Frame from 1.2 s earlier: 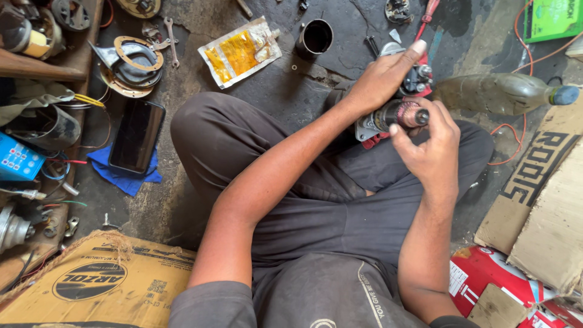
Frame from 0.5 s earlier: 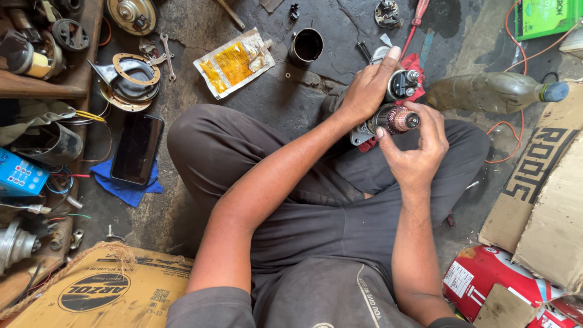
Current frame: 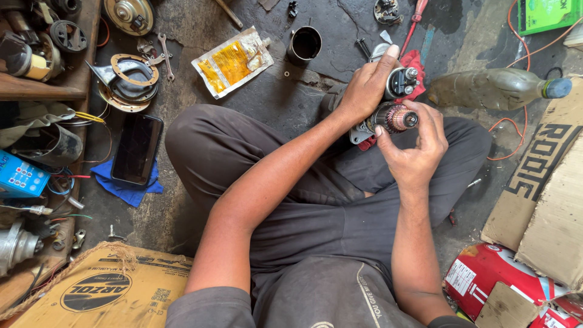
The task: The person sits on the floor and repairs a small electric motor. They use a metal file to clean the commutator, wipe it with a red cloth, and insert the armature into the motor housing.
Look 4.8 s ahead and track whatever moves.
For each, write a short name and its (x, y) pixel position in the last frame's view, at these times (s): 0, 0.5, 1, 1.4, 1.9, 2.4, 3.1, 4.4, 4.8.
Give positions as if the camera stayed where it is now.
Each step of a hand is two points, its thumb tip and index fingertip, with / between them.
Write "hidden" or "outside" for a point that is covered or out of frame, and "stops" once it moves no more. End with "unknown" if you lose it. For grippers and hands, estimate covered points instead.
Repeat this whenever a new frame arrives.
starter motor with exposed copper armature: (385, 104) (385, 105) (385, 104) (384, 105) (384, 105) (385, 105) (385, 98) (540, 51) (539, 48)
left hand: (391, 50)/(402, 74) (391, 50)/(401, 75) (390, 51)/(400, 75) (387, 51)/(396, 75) (386, 51)/(396, 73) (388, 60)/(395, 74) (398, 57)/(398, 61) outside outside/(567, 6)
right hand: (379, 128)/(407, 104) (378, 127)/(406, 105) (383, 134)/(410, 102) (390, 141)/(435, 113) (384, 136)/(434, 99) (381, 130)/(439, 93) (382, 124)/(425, 85) outside outside

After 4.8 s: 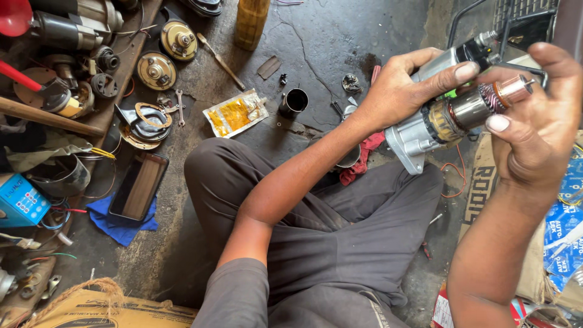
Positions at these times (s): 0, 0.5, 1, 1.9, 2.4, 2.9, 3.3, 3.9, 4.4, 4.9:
starter motor with exposed copper armature: (446, 104) (445, 110) (442, 114) (397, 121) (388, 123) (395, 123) (393, 126) (408, 124) (439, 128) (369, 128)
left hand: (466, 72)/(456, 81) (466, 75)/(459, 74) (458, 81)/(459, 81) (399, 88)/(413, 96) (390, 91)/(406, 99) (393, 91)/(406, 101) (396, 95)/(409, 104) (414, 86)/(420, 96) (459, 86)/(459, 95) (366, 93)/(375, 97)
right hand: (488, 121)/(538, 62) (476, 129)/(546, 75) (464, 144)/(535, 86) (404, 152)/(454, 103) (385, 146)/(427, 107) (394, 151)/(431, 115) (394, 148)/(452, 118) (420, 147)/(493, 105) (459, 160)/(552, 118) (379, 150)/(442, 94)

